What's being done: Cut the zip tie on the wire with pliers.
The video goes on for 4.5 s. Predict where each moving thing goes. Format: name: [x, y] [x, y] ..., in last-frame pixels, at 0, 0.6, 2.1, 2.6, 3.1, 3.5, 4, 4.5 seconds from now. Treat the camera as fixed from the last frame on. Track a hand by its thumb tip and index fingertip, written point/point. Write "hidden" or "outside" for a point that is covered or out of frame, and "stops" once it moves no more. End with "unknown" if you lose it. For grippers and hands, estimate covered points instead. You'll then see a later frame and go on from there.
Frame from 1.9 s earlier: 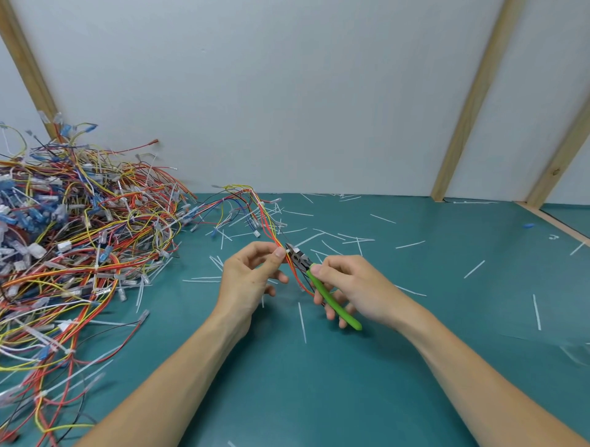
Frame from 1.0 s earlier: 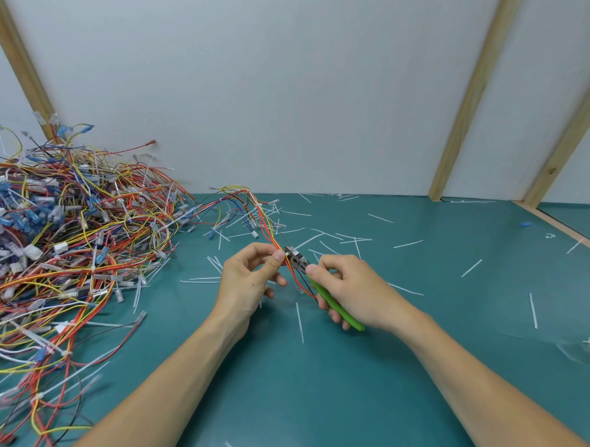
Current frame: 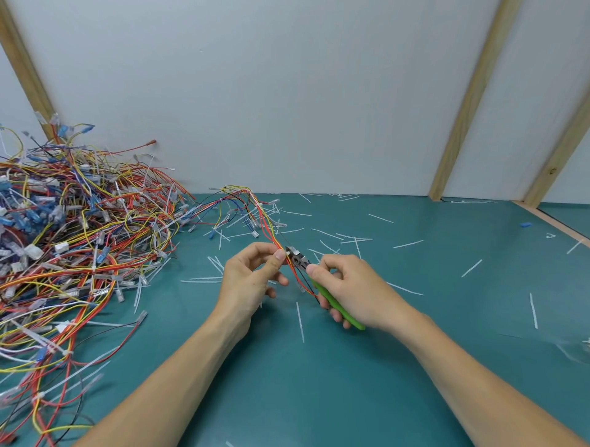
green-handled cutting pliers: [320, 287] [349, 245] [318, 278] [347, 239] [368, 242] [350, 240] [341, 240] [346, 241]
red and yellow wire harness: [273, 239] [263, 235] [269, 267] [294, 267] [333, 318] [335, 343] [322, 344] [326, 342]
left hand: [283, 251]/[281, 255] [267, 242]/[273, 243] [258, 243]/[266, 249] [276, 245]/[281, 245] [325, 288]/[327, 308] [290, 245]/[293, 248] [290, 262]/[286, 262] [304, 262]/[304, 277]
right hand: [307, 266]/[324, 287] [334, 265]/[338, 255] [312, 305]/[314, 284] [326, 253]/[336, 249] [339, 249]/[335, 244] [324, 254]/[332, 242] stops

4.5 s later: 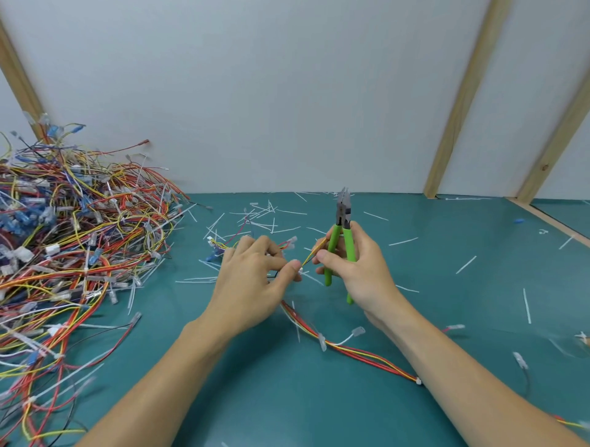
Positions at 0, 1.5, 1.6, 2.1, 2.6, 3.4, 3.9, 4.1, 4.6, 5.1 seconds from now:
green-handled cutting pliers: [341, 240] [333, 252] [333, 253] [325, 261] [324, 262] [312, 264] [336, 230] [355, 253] [359, 256] [386, 255]
red and yellow wire harness: [322, 340] [306, 322] [307, 322] [303, 323] [302, 324] [300, 323] [300, 325] [301, 330] [299, 331] [323, 351]
left hand: [299, 261]/[300, 276] [283, 258]/[282, 262] [283, 259]/[282, 263] [281, 263]/[279, 266] [281, 264]/[276, 265] [279, 263]/[273, 262] [279, 261]/[283, 257] [255, 234]/[252, 233] [255, 250]/[238, 254] [325, 278]/[332, 266]
right hand: [318, 255]/[328, 243] [316, 254]/[325, 259] [317, 257]/[324, 259] [314, 272]/[322, 263] [313, 272]/[317, 263] [315, 262]/[325, 283] [337, 234]/[340, 247] [347, 254]/[363, 254] [345, 255]/[358, 243] [323, 232]/[317, 245]

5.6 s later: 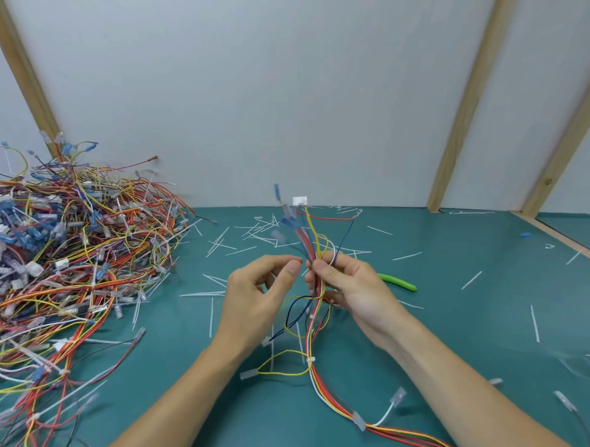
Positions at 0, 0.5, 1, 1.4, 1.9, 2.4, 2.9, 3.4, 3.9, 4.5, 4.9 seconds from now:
red and yellow wire harness: [316, 378] [304, 367] [326, 353] [343, 351] [330, 354] [313, 328] [341, 296] [334, 294] [308, 284] [247, 260] [243, 268]
left hand: [297, 263]/[303, 265] [293, 262]/[295, 276] [277, 254]/[288, 254] [309, 275]/[313, 283] [281, 264]/[287, 272] [256, 248]/[264, 250] [238, 252]/[241, 251] [302, 262]/[318, 277] [300, 266]/[303, 277] [211, 240]/[216, 242] [205, 246]/[210, 247]
right hand: [312, 264]/[307, 268] [292, 281]/[295, 292] [303, 283]/[296, 283] [309, 272]/[305, 271] [306, 276]/[295, 259] [294, 312]/[302, 318] [323, 264]/[318, 274] [320, 259]/[313, 264] [322, 255]/[299, 270] [298, 324]/[293, 322] [305, 309]/[299, 302]

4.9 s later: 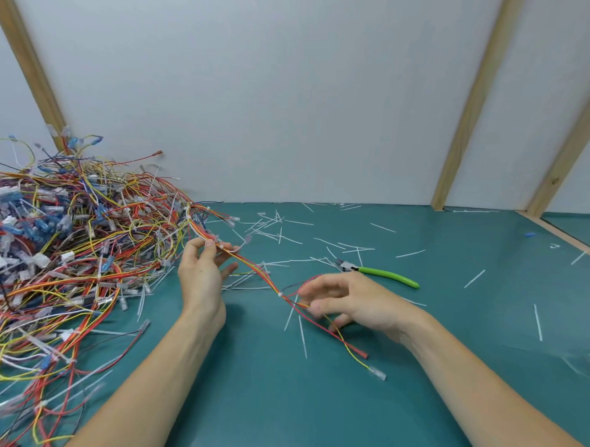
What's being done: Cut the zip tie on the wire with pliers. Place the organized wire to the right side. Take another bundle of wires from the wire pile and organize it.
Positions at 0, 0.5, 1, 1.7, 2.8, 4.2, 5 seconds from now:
green-handled cutting pliers: [372, 272] [372, 272] [372, 272] [372, 272] [372, 272] [273, 276] [289, 272]
red and yellow wire harness: [247, 263] [315, 322] [333, 319] [429, 282] [437, 235] [452, 257] [452, 257]
left hand: [210, 241]/[214, 241] [327, 296]/[333, 300] [335, 315]/[338, 317] [337, 297]/[345, 294] [293, 286]/[302, 283] [158, 232]/[153, 232] [148, 241]/[154, 239]
right hand: [308, 304]/[302, 297] [325, 243]/[311, 261] [341, 243]/[337, 245] [430, 204]/[425, 201] [436, 254]/[434, 252] [292, 279]/[297, 269] [293, 276]/[294, 271]

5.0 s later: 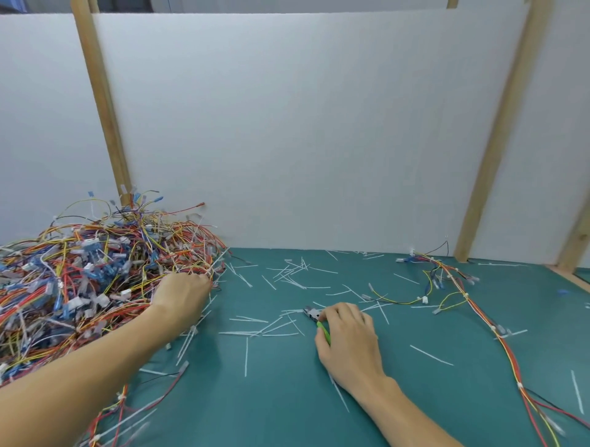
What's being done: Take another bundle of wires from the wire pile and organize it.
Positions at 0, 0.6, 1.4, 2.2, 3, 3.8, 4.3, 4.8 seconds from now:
multicolored wire harness with long zip ties: hidden [182, 201] [244, 289] [211, 281] [293, 304] [271, 239] [319, 245] [339, 259]
left hand: [191, 286]/[195, 284] [188, 186]/[189, 194] [232, 297]/[244, 274] [241, 216]/[242, 227] [231, 295]/[221, 295] [187, 269]/[189, 269] [240, 290]/[234, 310] [255, 293]/[255, 305]
right hand: [320, 326]/[320, 321] [319, 324]/[317, 318] [230, 308]/[233, 266] [245, 243]/[247, 253] [321, 288]/[321, 310] [281, 237]/[280, 249] [335, 240]/[322, 247] [348, 262]/[334, 264]

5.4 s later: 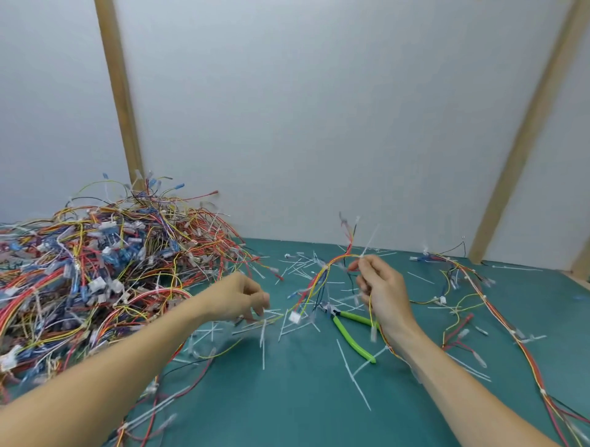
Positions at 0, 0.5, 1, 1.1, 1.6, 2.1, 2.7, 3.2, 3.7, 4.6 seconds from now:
multicolored wire harness with long zip ties: [358, 260] [340, 279] [339, 291] [339, 291] [348, 287] [350, 287] [312, 313] [307, 307] [324, 301] [383, 268]
left hand: [269, 295]/[265, 308] [274, 268]/[283, 258] [270, 267]/[278, 264] [268, 265]/[278, 263] [276, 273]/[270, 276] [280, 279]/[279, 275] [277, 272]/[275, 285] [273, 279]/[272, 288] [243, 257]/[240, 247] [270, 243]/[270, 267]
right hand: [360, 261]/[349, 272] [342, 278]/[337, 295] [344, 292]/[341, 306] [345, 291]/[342, 304] [352, 289]/[346, 304] [356, 289]/[349, 302] [277, 274]/[275, 273] [280, 274]/[278, 277] [332, 253]/[327, 256] [358, 222]/[358, 230]

